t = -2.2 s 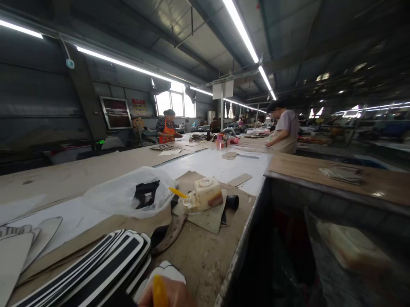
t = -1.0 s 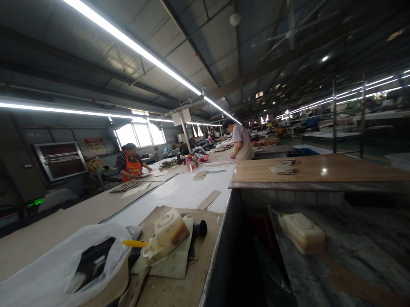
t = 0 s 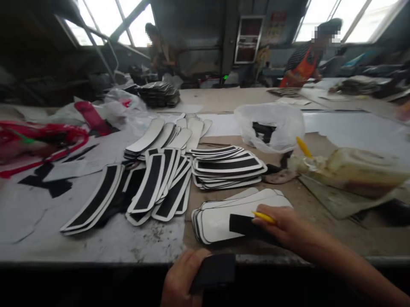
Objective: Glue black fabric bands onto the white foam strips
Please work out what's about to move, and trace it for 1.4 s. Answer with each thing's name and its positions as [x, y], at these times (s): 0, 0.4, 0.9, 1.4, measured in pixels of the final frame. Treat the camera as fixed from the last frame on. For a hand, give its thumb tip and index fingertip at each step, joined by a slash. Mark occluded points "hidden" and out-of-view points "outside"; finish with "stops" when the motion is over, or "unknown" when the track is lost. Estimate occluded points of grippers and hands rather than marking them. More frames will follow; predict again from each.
yellow-handled glue brush: [265, 218] [231, 206] [226, 210] [224, 211]
black fabric band: [247, 226] [227, 222] stops
right hand: [253, 218]/[265, 228] [223, 213]/[230, 218] [223, 215]/[228, 219] [223, 216]/[227, 217]

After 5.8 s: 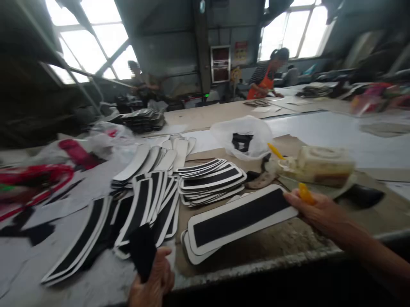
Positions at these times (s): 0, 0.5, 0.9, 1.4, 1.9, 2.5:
yellow-handled glue brush: [306, 196] [290, 208] [288, 214] [289, 215] [293, 224] [285, 223]
bunch of black fabric bands: [143, 251] [160, 258] [161, 264] [153, 262] [153, 262] [161, 261]
black fabric band: [242, 217] [227, 234] [227, 237] [227, 242] [227, 246] [228, 239]
white foam strip: [242, 219] [227, 237] [228, 241] [227, 246] [227, 251] [230, 241]
left hand: [164, 252]/[166, 256] [178, 253]/[178, 252] [178, 260]/[176, 256] [177, 262]/[177, 259] [180, 261]/[177, 264] [178, 258]/[180, 254]
right hand: [283, 195]/[300, 212] [270, 207]/[281, 222] [267, 213]/[279, 228] [267, 215]/[281, 228] [269, 212]/[278, 224] [264, 215]/[271, 227]

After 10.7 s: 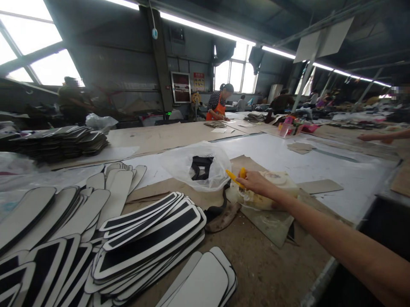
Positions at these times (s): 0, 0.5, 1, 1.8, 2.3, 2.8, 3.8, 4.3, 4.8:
yellow-handled glue brush: [242, 176] [255, 179] outside outside outside outside outside outside outside
right hand: [236, 178]/[239, 181] [247, 177]/[251, 183] outside outside outside unknown

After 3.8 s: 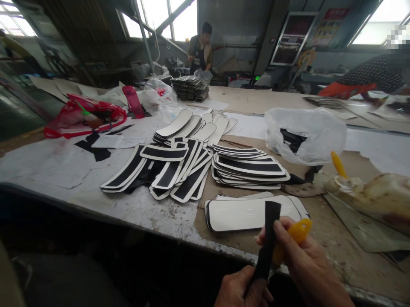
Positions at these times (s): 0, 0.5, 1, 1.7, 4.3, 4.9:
yellow-handled glue brush: [291, 237] [242, 203] [224, 204] [291, 203] [324, 209] [311, 213]
bunch of black fabric bands: [258, 277] [193, 211] [200, 207] [202, 203] [192, 199] [210, 208]
black fabric band: [269, 235] [241, 222] [230, 219] [244, 216] [247, 214] [254, 211]
left hand: [265, 272]/[271, 292] [210, 218]/[205, 222] [213, 212]/[209, 220] [216, 209]/[211, 218] [210, 208]/[203, 212] [222, 211]/[217, 210]
right hand: [272, 226]/[269, 236] [241, 209]/[246, 217] [225, 208]/[226, 208] [279, 205]/[287, 213] [304, 203]/[316, 220] [308, 207]/[307, 198]

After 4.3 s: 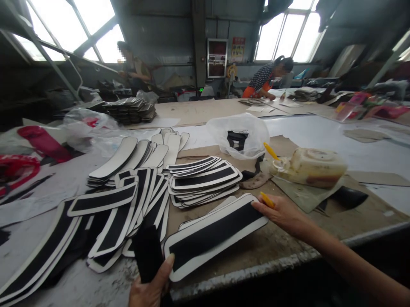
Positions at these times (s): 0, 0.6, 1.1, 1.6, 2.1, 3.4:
yellow-handled glue brush: [268, 201] [263, 206] [279, 201] [279, 209] [274, 239] [249, 212]
bunch of black fabric bands: [148, 252] [171, 254] [155, 255] [144, 261] [142, 274] [153, 251]
black fabric band: [217, 233] [222, 226] [226, 224] [223, 228] [218, 248] [143, 193]
white foam strip: [217, 235] [221, 229] [225, 227] [221, 232] [217, 252] [143, 193]
left hand: [172, 253]/[168, 259] [184, 252]/[183, 249] [175, 250]/[167, 249] [162, 258]/[169, 246] [164, 272]/[162, 260] [171, 251]/[168, 256]
right hand: [254, 202]/[266, 213] [258, 203]/[257, 193] [257, 199]/[262, 206] [256, 204]/[259, 209] [256, 213]/[265, 226] [258, 188]/[241, 205]

